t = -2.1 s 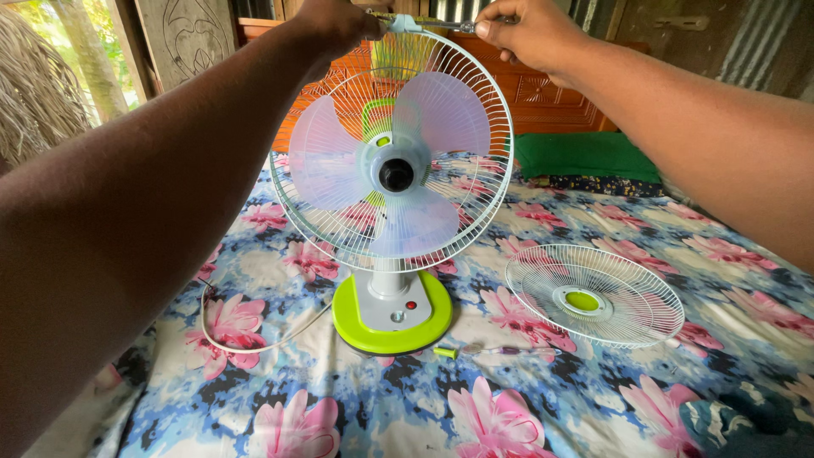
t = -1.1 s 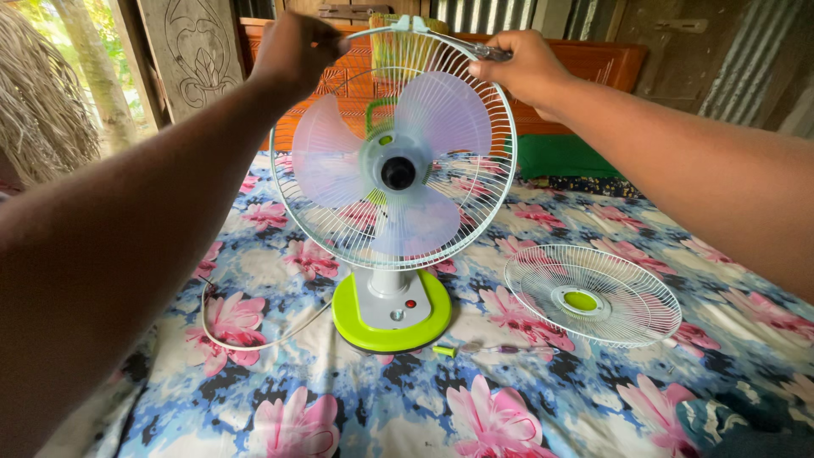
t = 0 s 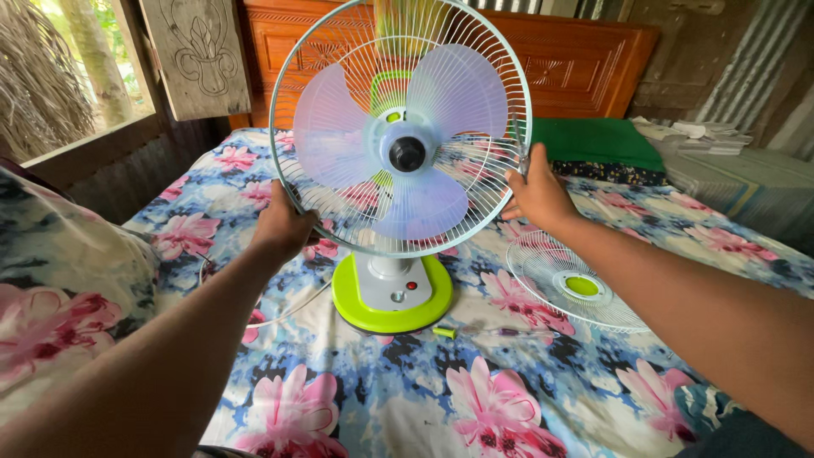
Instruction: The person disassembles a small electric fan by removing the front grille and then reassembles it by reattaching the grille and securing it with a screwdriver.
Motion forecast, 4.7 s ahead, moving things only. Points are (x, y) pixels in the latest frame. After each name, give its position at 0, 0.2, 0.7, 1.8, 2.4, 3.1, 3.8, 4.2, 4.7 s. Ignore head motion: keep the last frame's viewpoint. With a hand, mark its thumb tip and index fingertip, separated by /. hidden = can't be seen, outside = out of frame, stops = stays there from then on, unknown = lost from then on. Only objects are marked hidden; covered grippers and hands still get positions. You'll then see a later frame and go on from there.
white front fan grille with green badge: (581, 282) (581, 282) (581, 282) (581, 282) (590, 280) (651, 238) (434, 179) (375, 125) (403, 131)
clear-handled tester screwdriver: (520, 153) (518, 149) (520, 143) (532, 167) (460, 416) stops
left hand: (315, 211)/(293, 193) (314, 210)/(293, 195) (290, 168)/(286, 173) (300, 180)/(293, 183) (324, 216)/(318, 214) (341, 245)/(334, 258) (280, 211)/(319, 207) (218, 122)/(234, 120) (263, 117)/(274, 119)
right hand: (507, 173)/(520, 162) (504, 173)/(515, 165) (507, 163)/(513, 163) (518, 185)/(525, 187) (559, 314)/(565, 286) (747, 175)/(744, 180) (605, 130)/(589, 134) (515, 113)/(504, 111) (519, 120)/(519, 102)

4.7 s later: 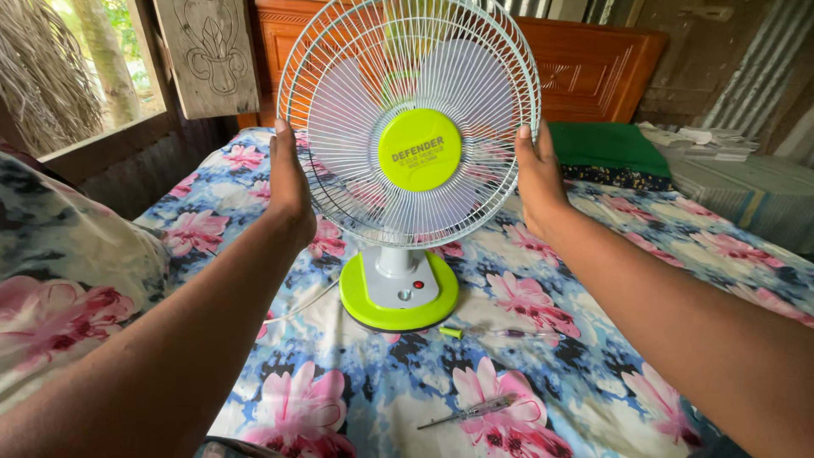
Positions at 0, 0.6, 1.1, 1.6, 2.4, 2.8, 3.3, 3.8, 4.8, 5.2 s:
white front fan grille with green badge: (415, 135) (407, 146) (406, 147) (410, 150) (407, 152) (406, 150) (407, 159) (404, 153) stops
left hand: (277, 125)/(286, 128) (282, 136)/(289, 154) (281, 135)/(292, 161) (330, 180)/(310, 163) (350, 228)/(346, 231) (342, 221)/(349, 228) (374, 252)/(366, 241) (353, 222)/(348, 215) (347, 53)/(309, 57) (351, 59)/(334, 41)
right hand: (523, 126)/(523, 110) (506, 142)/(524, 121) (503, 142)/(519, 137) (505, 145)/(519, 141) (496, 181)/(509, 168) (489, 197)/(497, 187) (486, 216)/(491, 210) (482, 214)/(494, 194) (495, 74)/(496, 65) (492, 86)/(489, 56)

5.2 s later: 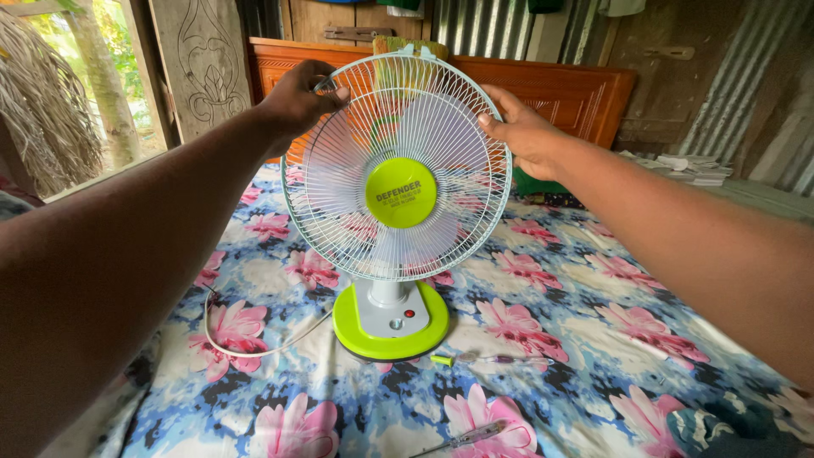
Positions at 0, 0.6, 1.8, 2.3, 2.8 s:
left hand: (348, 94)/(331, 77) (376, 82)/(349, 60) (383, 91)/(335, 68) (332, 134)/(314, 131) (323, 135)/(304, 133)
right hand: (477, 117)/(475, 89) (471, 104)/(454, 76) (487, 85)/(474, 90) (488, 143)/(488, 143) (493, 143)/(485, 144)

